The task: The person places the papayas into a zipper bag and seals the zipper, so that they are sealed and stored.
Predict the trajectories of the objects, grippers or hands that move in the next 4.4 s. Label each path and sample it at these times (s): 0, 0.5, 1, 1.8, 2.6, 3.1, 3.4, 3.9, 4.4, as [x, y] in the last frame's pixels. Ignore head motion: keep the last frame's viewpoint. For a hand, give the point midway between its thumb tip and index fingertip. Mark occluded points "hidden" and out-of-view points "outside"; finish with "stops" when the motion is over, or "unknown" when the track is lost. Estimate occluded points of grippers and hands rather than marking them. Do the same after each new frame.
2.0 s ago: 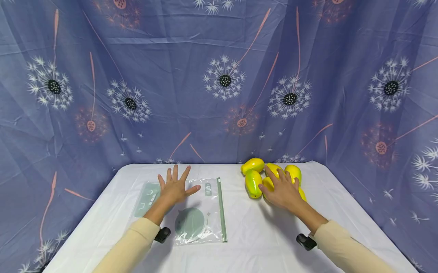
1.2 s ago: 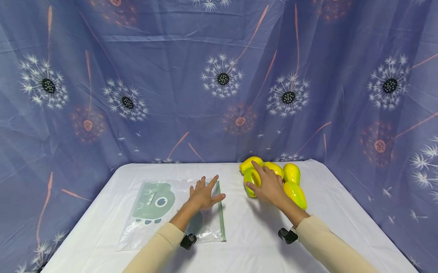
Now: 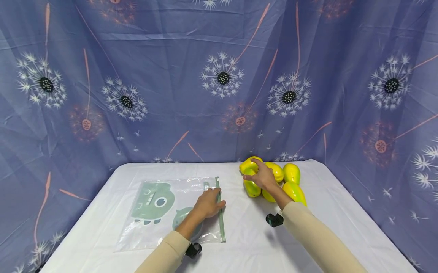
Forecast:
yellow-green papaya: [252, 184] [251, 183] [252, 183] [249, 182] [242, 181] [238, 184] [239, 184] [232, 187] [231, 189]
left hand: [222, 197] [222, 200] [219, 199] [215, 198] [215, 197] [216, 194] [214, 194] stops
right hand: [249, 169] [249, 171] [250, 172] [248, 170] [244, 171] [243, 177] [245, 178] [239, 182] [239, 185]

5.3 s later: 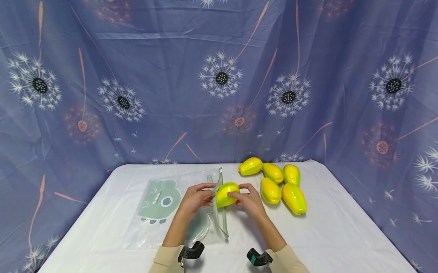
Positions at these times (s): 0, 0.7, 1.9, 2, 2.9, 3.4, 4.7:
yellow-green papaya: [226, 195] [220, 198] [217, 199] [218, 199] [217, 196] [216, 195] [206, 190]
right hand: [233, 192] [227, 197] [227, 199] [227, 199] [226, 204] [227, 196] [222, 200]

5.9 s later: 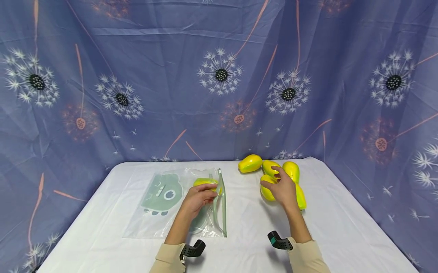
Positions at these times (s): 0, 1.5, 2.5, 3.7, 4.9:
yellow-green papaya: [270, 188] [268, 187] [254, 184] [237, 199] [221, 203]
right hand: [269, 176] [268, 189] [257, 184] [243, 196] [229, 200]

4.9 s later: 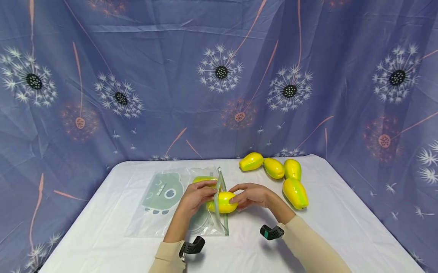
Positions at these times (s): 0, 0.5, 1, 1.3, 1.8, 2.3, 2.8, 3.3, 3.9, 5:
yellow-green papaya: [222, 202] [215, 204] [210, 205] [207, 205] [202, 206] stops
left hand: [217, 187] [215, 185] [214, 184] [214, 183] [214, 182] [213, 182] [212, 183] [210, 182] [206, 182] [205, 182]
right hand: [230, 199] [224, 200] [221, 202] [218, 205] [215, 204] [227, 197] [253, 181] [285, 175] [303, 179] [292, 182]

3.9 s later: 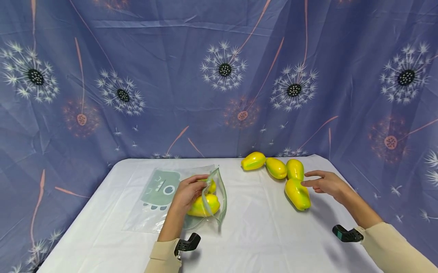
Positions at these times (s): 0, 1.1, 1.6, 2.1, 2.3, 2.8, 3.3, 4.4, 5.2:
yellow-green papaya: [297, 194] [297, 194] [285, 190] [268, 187] [264, 188] [250, 188] [230, 193] [237, 203] [233, 202]
right hand: [306, 180] [295, 182] [284, 180] [268, 179] [264, 178] [255, 181] [250, 186] [242, 204] [236, 202]

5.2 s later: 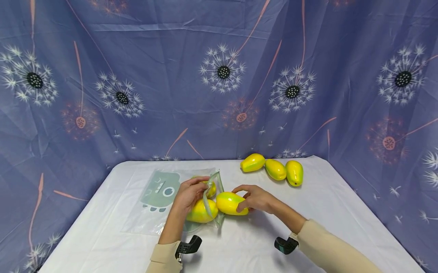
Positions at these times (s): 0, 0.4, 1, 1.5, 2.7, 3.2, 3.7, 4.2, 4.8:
yellow-green papaya: [232, 204] [225, 202] [221, 201] [217, 199] [213, 197] [211, 195] [210, 194] [208, 194] [206, 193]
right hand: [235, 203] [227, 203] [222, 201] [220, 200] [220, 202] [219, 200] [218, 200] [218, 199] [216, 196]

